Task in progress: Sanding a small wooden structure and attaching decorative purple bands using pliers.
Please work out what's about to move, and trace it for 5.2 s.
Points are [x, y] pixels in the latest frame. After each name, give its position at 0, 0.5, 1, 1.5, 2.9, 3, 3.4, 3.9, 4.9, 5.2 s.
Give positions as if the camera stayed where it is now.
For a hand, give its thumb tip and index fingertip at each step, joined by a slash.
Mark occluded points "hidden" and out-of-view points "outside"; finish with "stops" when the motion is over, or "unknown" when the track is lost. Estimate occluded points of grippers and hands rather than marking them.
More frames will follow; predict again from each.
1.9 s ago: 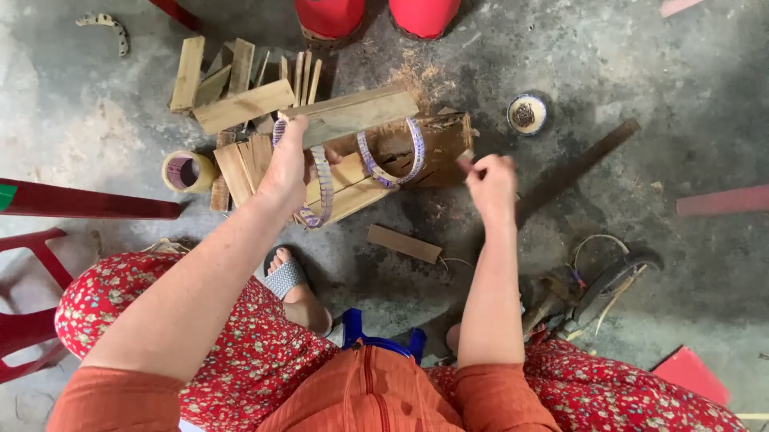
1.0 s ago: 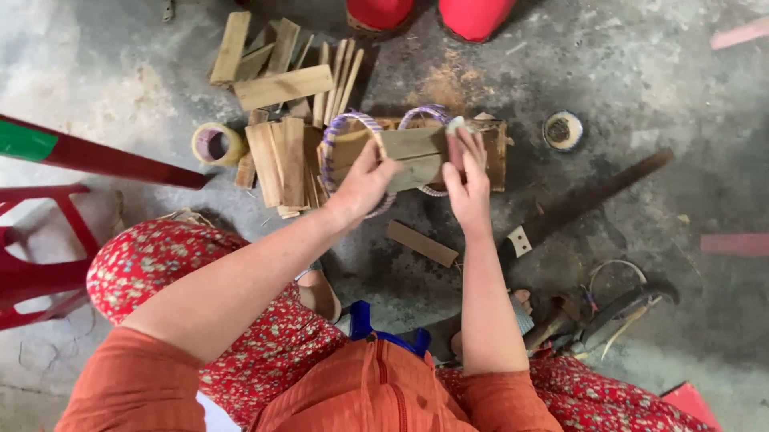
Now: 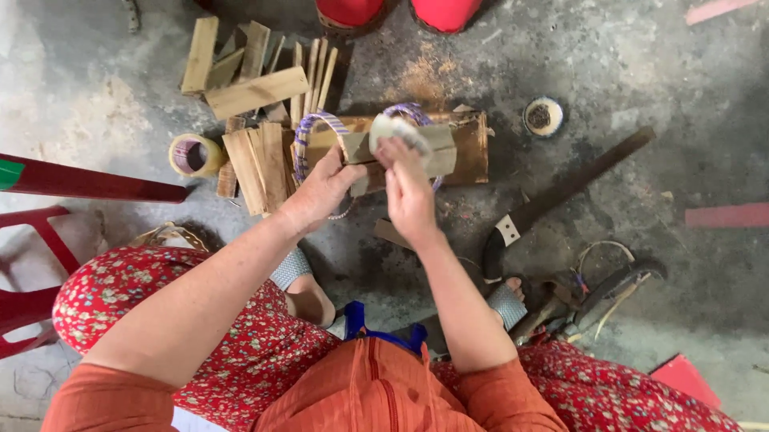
wooden slat frame with purple-wrapped hoops: [375, 156] [378, 157] [376, 154] [381, 157] [381, 160] [378, 156] [381, 157] [377, 157] [349, 106] [355, 116]
folded red-brown sandpaper: [398, 134] [446, 137] [392, 137] [454, 137] [456, 136] [400, 137] [393, 144] [452, 136] [461, 177] [356, 217]
left hand: [368, 161]/[369, 139] [372, 167]/[371, 143] [368, 143]/[355, 127] [377, 162]/[369, 139] [387, 194]/[384, 149] [387, 191]/[383, 150] [380, 183]/[376, 146] [377, 178]/[370, 140] [298, 83]/[304, 66] [307, 89]/[309, 85]
right hand: [384, 168]/[380, 146] [424, 155]/[429, 135] [381, 168]/[378, 144] [437, 156]/[438, 134] [440, 156]/[440, 137] [387, 172]/[382, 155] [380, 179]/[373, 158] [437, 162]/[438, 140] [477, 174]/[462, 154] [363, 221]/[338, 189]

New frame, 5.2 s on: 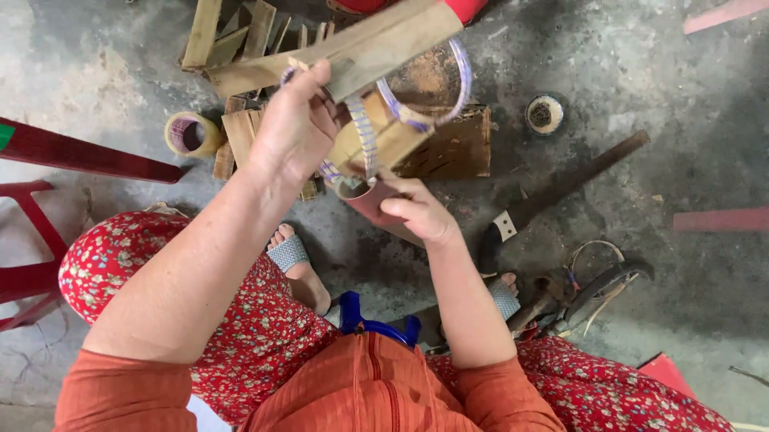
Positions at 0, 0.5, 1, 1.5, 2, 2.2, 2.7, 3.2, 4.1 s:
wooden slat frame with purple-wrapped hoops: [375, 96] [415, 180] [409, 166] [398, 128] [393, 126] [396, 125] [399, 126] [391, 128] [407, 133]
folded red-brown sandpaper: [370, 199] [443, 146] [462, 133] [498, 134] [454, 119] [426, 111] [394, 131] [440, 112] [374, 133]
left hand: [329, 65]/[331, 62] [431, 221]/[417, 208] [416, 217]/[425, 193] [377, 127]/[371, 96] [352, 100]/[335, 100] [353, 104]/[343, 97] [360, 104]/[352, 96] [359, 100]/[342, 97] [365, 114]/[355, 102]
right hand: [378, 203]/[352, 171] [460, 147]/[444, 133] [479, 131]/[464, 120] [496, 139]/[498, 147] [445, 144]/[457, 120] [424, 152]/[429, 123] [388, 166]/[383, 139] [441, 151]/[447, 121] [392, 161]/[386, 141]

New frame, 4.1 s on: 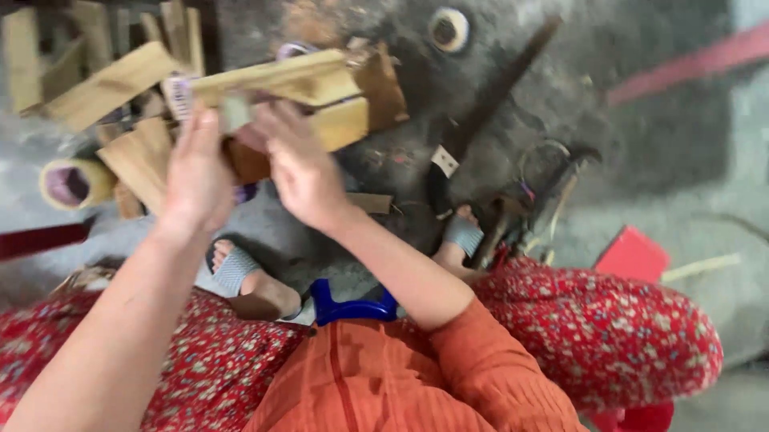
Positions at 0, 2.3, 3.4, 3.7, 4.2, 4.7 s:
wooden slat frame with purple-wrapped hoops: [274, 108] [227, 101] [226, 101] [225, 89] [238, 89] [241, 93]
folded red-brown sandpaper: [246, 118] [384, 158] stops
red-handled pliers: hidden [495, 266] [542, 145] [426, 152] [335, 182] [320, 210]
left hand: [206, 105]/[199, 92] [152, 94]/[167, 72] [187, 71]/[187, 82] [222, 81]/[221, 67] [245, 91]/[256, 82] [258, 93]/[267, 78]
right hand: [268, 146]/[250, 127] [501, 239]/[505, 252] [563, 139]/[537, 126] [439, 140]/[415, 138] [344, 197]/[338, 202] [331, 214]/[337, 235]

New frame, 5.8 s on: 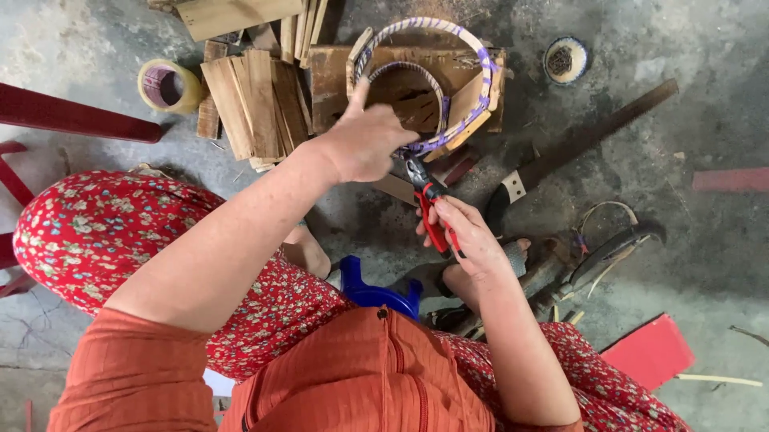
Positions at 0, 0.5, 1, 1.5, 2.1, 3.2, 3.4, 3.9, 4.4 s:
red-handled pliers: [430, 200] [434, 191] [442, 189] [445, 191] [446, 192] [443, 199] stops
left hand: [384, 149]/[413, 140] [400, 133]/[401, 139] [405, 133]/[405, 147] [423, 145]/[413, 145] stops
right hand: [435, 203]/[431, 223] [442, 201]/[443, 222] [446, 206]/[451, 224] [445, 209]/[450, 222] [448, 209]/[445, 219] [445, 213]/[449, 228] [443, 217]/[448, 223] [447, 216]/[449, 224] [442, 219]/[440, 223]

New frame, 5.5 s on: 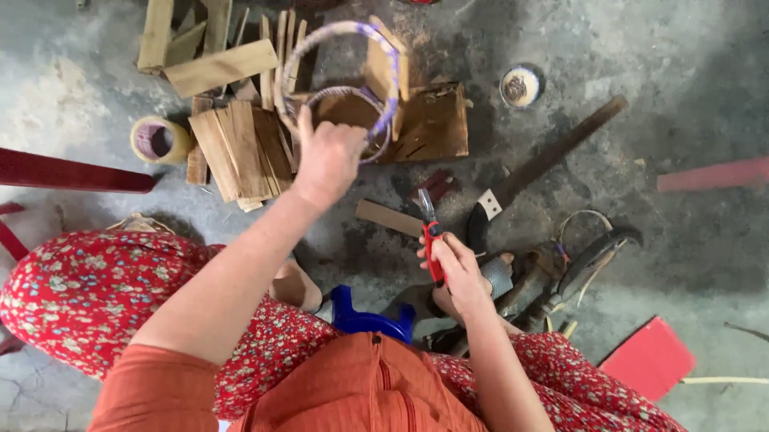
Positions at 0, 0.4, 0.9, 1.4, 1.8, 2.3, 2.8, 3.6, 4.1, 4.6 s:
wooden slat frame with purple-wrapped hoops: [344, 89] [356, 93] [367, 97] [372, 102] [365, 107] [368, 118] [380, 104] [379, 120] [377, 127] [374, 123]
red-handled pliers: [433, 234] [408, 208] [405, 199] [435, 191] [445, 102] [436, 96] [465, 135] [425, 236] [404, 235] [410, 239]
left hand: [365, 140]/[360, 138] [376, 148]/[371, 144] [379, 154]/[375, 151] [380, 162]/[376, 155] [352, 177]/[360, 202] [379, 170]/[379, 187] [390, 177]/[395, 193] [393, 184]/[397, 199] stops
right hand: [435, 241]/[432, 258] [418, 211]/[416, 233] [418, 201]/[419, 225] [433, 202]/[428, 208] [425, 125]/[437, 121] [414, 126]/[434, 130] [435, 156]/[447, 165] [432, 229]/[423, 237] [408, 228]/[404, 233] [420, 227]/[410, 236]

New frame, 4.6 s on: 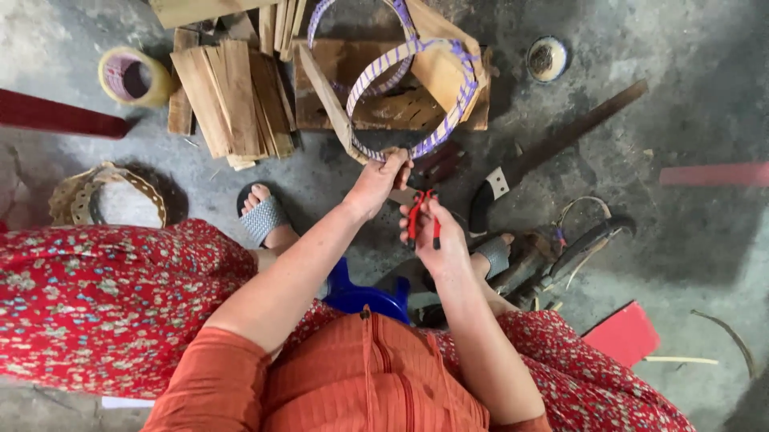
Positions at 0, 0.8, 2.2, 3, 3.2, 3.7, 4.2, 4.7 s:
wooden slat frame with purple-wrapped hoops: [396, 78] [399, 69] [388, 71] [391, 66] [407, 71] [403, 97] [435, 136] [446, 195]
red-handled pliers: [422, 209] [431, 196] [427, 192] [462, 144] [458, 146] [461, 146] [498, 121] [504, 128]
left hand: [407, 149]/[413, 163] [408, 140]/[412, 155] [408, 136]/[412, 153] [414, 129]/[418, 150] [426, 133]/[434, 158] [428, 148]/[432, 185] [473, 234]/[448, 253] [453, 159]/[449, 130]
right hand: [433, 197]/[422, 205] [432, 191]/[427, 195] [429, 185]/[423, 184] [452, 158]/[451, 153] [457, 153]/[446, 151] [435, 150]/[441, 153] [464, 148]/[472, 144] [497, 183]/[492, 179]

